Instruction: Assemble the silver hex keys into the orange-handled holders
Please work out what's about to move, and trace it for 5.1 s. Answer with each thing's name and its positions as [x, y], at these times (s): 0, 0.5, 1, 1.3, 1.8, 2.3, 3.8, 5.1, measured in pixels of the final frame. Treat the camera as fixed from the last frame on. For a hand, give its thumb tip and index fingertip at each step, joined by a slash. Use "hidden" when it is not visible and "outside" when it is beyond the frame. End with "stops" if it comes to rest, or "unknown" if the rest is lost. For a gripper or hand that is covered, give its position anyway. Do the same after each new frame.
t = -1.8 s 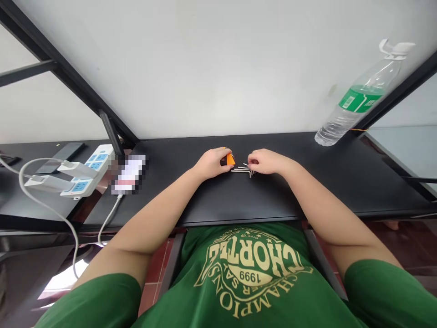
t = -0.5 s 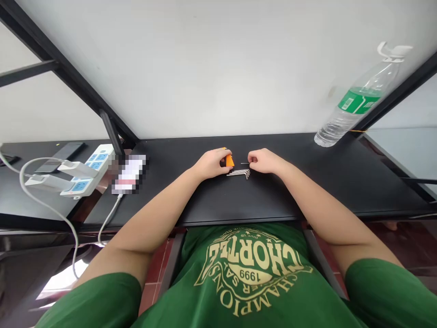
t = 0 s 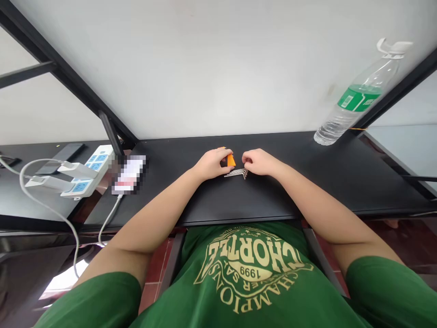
bunch of silver hex keys: [237, 173] [237, 173] [237, 173] [237, 173] [237, 173] [237, 173] [237, 172] [239, 163]
right hand: [248, 166]/[245, 166] [241, 163]/[238, 161] [242, 162]/[239, 158] [251, 161]/[248, 160] [246, 170]/[242, 172] [240, 159]/[238, 162] [243, 174]/[244, 172] [248, 165]/[247, 166]

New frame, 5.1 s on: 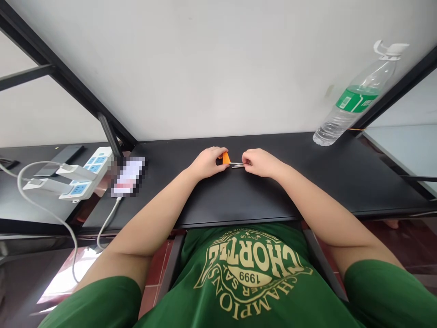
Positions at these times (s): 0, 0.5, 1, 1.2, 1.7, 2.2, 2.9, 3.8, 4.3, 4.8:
left hand: [227, 166]/[229, 153] [228, 164]/[229, 152] [229, 166]/[232, 154] [231, 167]/[233, 157] [227, 165]/[230, 152] [226, 165]/[229, 152] [227, 166]/[230, 153] [231, 166]/[231, 153] [234, 167]/[236, 156] [227, 171]/[221, 169]
right hand: [248, 166]/[247, 167] [247, 162]/[245, 164] [242, 163]/[239, 164] [238, 163]/[236, 159] [248, 166]/[249, 170] [247, 162]/[246, 166] [248, 161]/[247, 167] [232, 158]/[240, 165] [235, 165]/[238, 167] [254, 170]/[252, 169]

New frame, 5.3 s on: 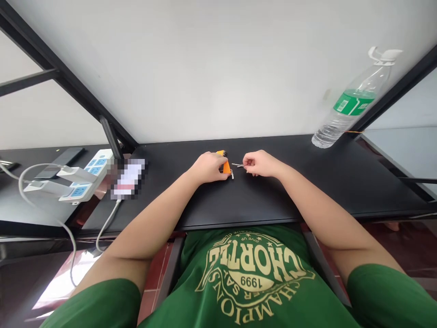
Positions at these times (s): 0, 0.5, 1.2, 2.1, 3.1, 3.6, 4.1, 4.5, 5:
left hand: [227, 173]/[221, 172] [227, 172]/[222, 170] [231, 174]/[225, 172] [228, 173]/[222, 171] [228, 171]/[225, 166] [231, 172]/[229, 168] [229, 170]/[229, 165] [232, 170]/[238, 156] [228, 172]/[231, 164]
right hand: [248, 171]/[247, 169] [245, 165]/[244, 165] [227, 168]/[235, 168] [254, 166]/[255, 170] [248, 171]/[245, 170] [235, 166]/[239, 165] [228, 170]/[232, 170] [231, 171]/[234, 170] [252, 164]/[249, 164]

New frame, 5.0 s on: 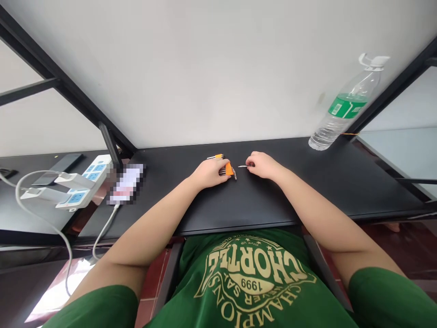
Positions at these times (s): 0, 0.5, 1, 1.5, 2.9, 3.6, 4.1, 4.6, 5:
bunch of silver hex keys: [243, 166] [243, 167] [241, 167] [238, 167] hidden [243, 169] [243, 175] [239, 172] [237, 168]
left hand: [227, 176]/[230, 167] [228, 176]/[229, 169] [228, 176]/[230, 167] [228, 175]/[231, 167] [232, 177]/[232, 173] [227, 177]/[224, 174] [228, 178]/[226, 173] stops
right hand: [250, 167]/[248, 168] [251, 168]/[252, 171] [249, 167]/[248, 171] [245, 167]/[244, 172] [228, 164]/[238, 168] [248, 167]/[247, 168] [251, 181]/[251, 180] [244, 176]/[242, 177] [244, 173]/[241, 172]

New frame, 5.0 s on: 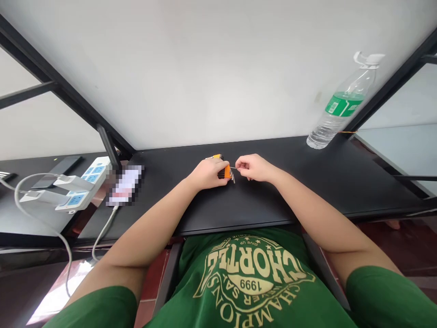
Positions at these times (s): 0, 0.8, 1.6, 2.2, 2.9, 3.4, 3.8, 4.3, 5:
bunch of silver hex keys: [235, 168] [234, 166] [245, 166] [243, 172] [243, 177] [237, 165] [236, 167] [236, 168] hidden
left hand: [226, 177]/[226, 173] [229, 174]/[228, 172] [225, 175]/[227, 167] [226, 175]/[231, 165] [226, 175]/[231, 164] [226, 175]/[232, 167] [227, 175]/[232, 168] [226, 177]/[231, 170] [229, 181]/[228, 179]
right hand: [242, 173]/[239, 172] [230, 165]/[234, 164] [253, 170]/[252, 169] [249, 177]/[250, 174] [251, 182]/[251, 181] [246, 171]/[244, 172] [246, 171]/[244, 173] [245, 168]/[245, 173] [235, 169]/[231, 173]

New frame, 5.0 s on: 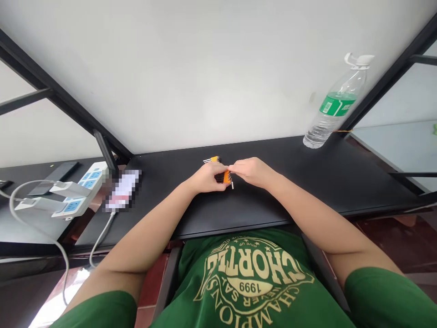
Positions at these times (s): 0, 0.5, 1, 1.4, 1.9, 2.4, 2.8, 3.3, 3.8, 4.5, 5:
orange hex key holder: [227, 178] [226, 178] [227, 175] [228, 172] [228, 172] [228, 173] [234, 171] [246, 159] [248, 159] hidden hidden
orange hex key holder: [214, 159] [214, 159] [214, 159] [214, 159] [214, 159] [214, 159] [214, 159] [213, 163] [224, 171] [214, 175] [219, 176]
left hand: [226, 183]/[226, 181] [226, 183]/[230, 179] [227, 180]/[226, 178] [228, 177]/[228, 173] [228, 177]/[231, 170] [228, 177]/[233, 167] [229, 177]/[233, 160] [217, 169]/[218, 158] [227, 180]/[229, 169] [217, 183]/[219, 173] [223, 184]/[225, 173]
right hand: [233, 171]/[229, 175] [230, 171]/[227, 173] [235, 170]/[228, 170] [231, 167]/[224, 166] [229, 168]/[230, 168] [231, 171]/[229, 175] [237, 171]/[234, 165] [244, 158]/[241, 154] [229, 168]/[227, 166] [238, 174]/[235, 171] [231, 171]/[231, 170]

